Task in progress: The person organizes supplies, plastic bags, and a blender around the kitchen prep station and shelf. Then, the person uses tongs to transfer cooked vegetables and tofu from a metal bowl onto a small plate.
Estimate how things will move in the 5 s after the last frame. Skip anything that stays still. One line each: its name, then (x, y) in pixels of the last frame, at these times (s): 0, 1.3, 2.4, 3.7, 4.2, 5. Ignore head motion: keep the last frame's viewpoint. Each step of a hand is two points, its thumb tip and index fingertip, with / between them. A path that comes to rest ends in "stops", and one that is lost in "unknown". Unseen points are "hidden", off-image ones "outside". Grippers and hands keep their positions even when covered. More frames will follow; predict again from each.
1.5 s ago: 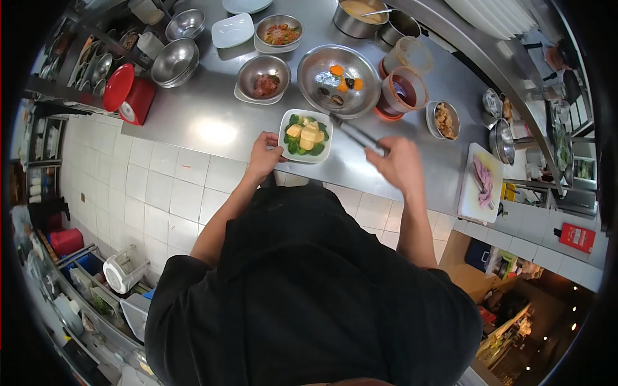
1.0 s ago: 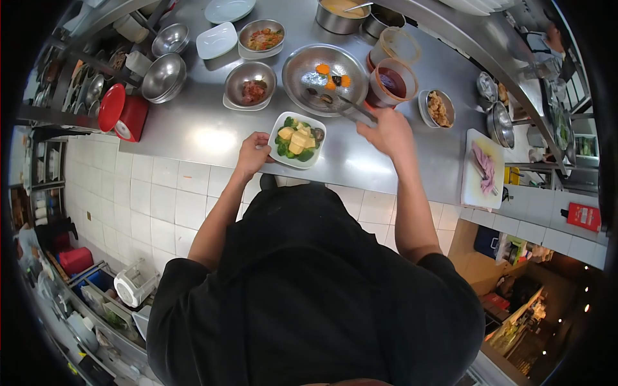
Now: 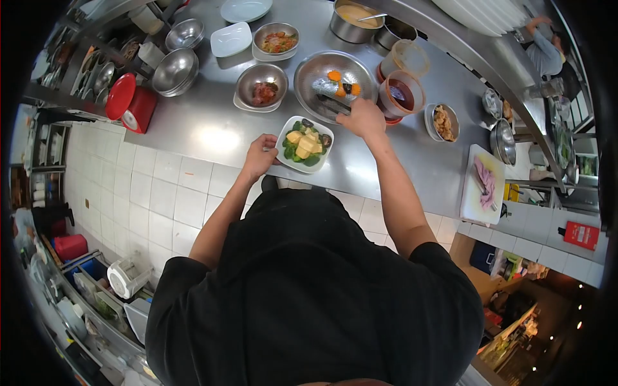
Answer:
metal tongs: (335, 104) (330, 166) (358, 101) (359, 86) (361, 85) (357, 93)
orange carrot slice: (355, 90) (355, 90) (355, 90) (350, 77) (352, 78) (342, 87)
dark mushroom: (348, 88) (308, 161) (305, 165) stops
right hand: (342, 116)/(354, 114) (341, 176)/(351, 170) (368, 115)/(378, 112) (365, 100)/(374, 97) (365, 99)/(377, 97) (366, 109)/(375, 107)

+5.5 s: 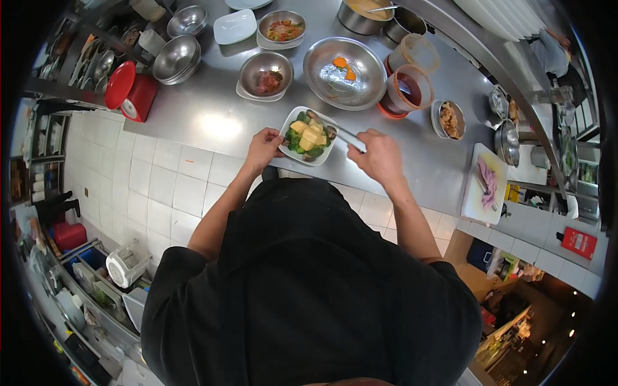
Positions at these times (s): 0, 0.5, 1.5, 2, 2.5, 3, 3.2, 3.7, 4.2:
metal tongs: (338, 130) (364, 84) (364, 78) (363, 76) (363, 75) (360, 64) (363, 75) (336, 156) hidden
orange carrot slice: (350, 73) (350, 73) (350, 73) (351, 67) (351, 67) (348, 58) (341, 63) (300, 140) (297, 137)
right hand: (352, 149)/(359, 143) (370, 101)/(384, 103) (369, 94)/(381, 96) (371, 88)/(382, 85) (375, 90)/(381, 89) (377, 75)/(377, 76) (386, 90)/(391, 90) (351, 169)/(359, 163) (357, 144)/(369, 135)

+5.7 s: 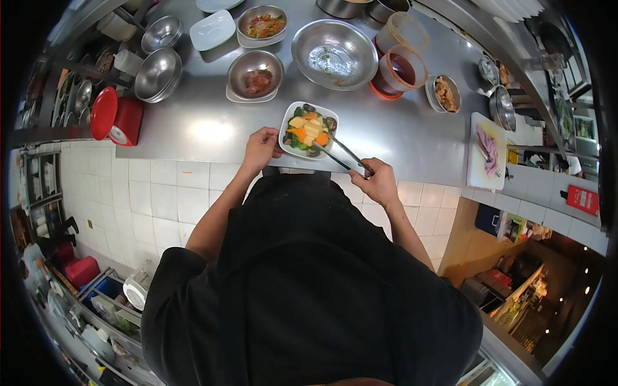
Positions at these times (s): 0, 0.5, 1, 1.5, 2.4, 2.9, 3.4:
metal tongs: (343, 154) (350, 82) (352, 52) stops
pink cloth: (488, 151) (488, 151) (488, 151) (489, 143) (452, 144) (449, 140) (449, 140)
left hand: (275, 135)/(280, 134) (275, 137)/(278, 138) (306, 86)/(299, 80) (311, 81)/(303, 78) (278, 135)/(277, 140) (309, 158)/(308, 151) (301, 159)/(299, 153)
right hand: (352, 174)/(362, 165) (354, 96)/(358, 101) (410, 130)/(410, 128) (492, 152)/(499, 152) (484, 137)/(481, 135) (446, 121)/(442, 120) (431, 113)/(427, 109)

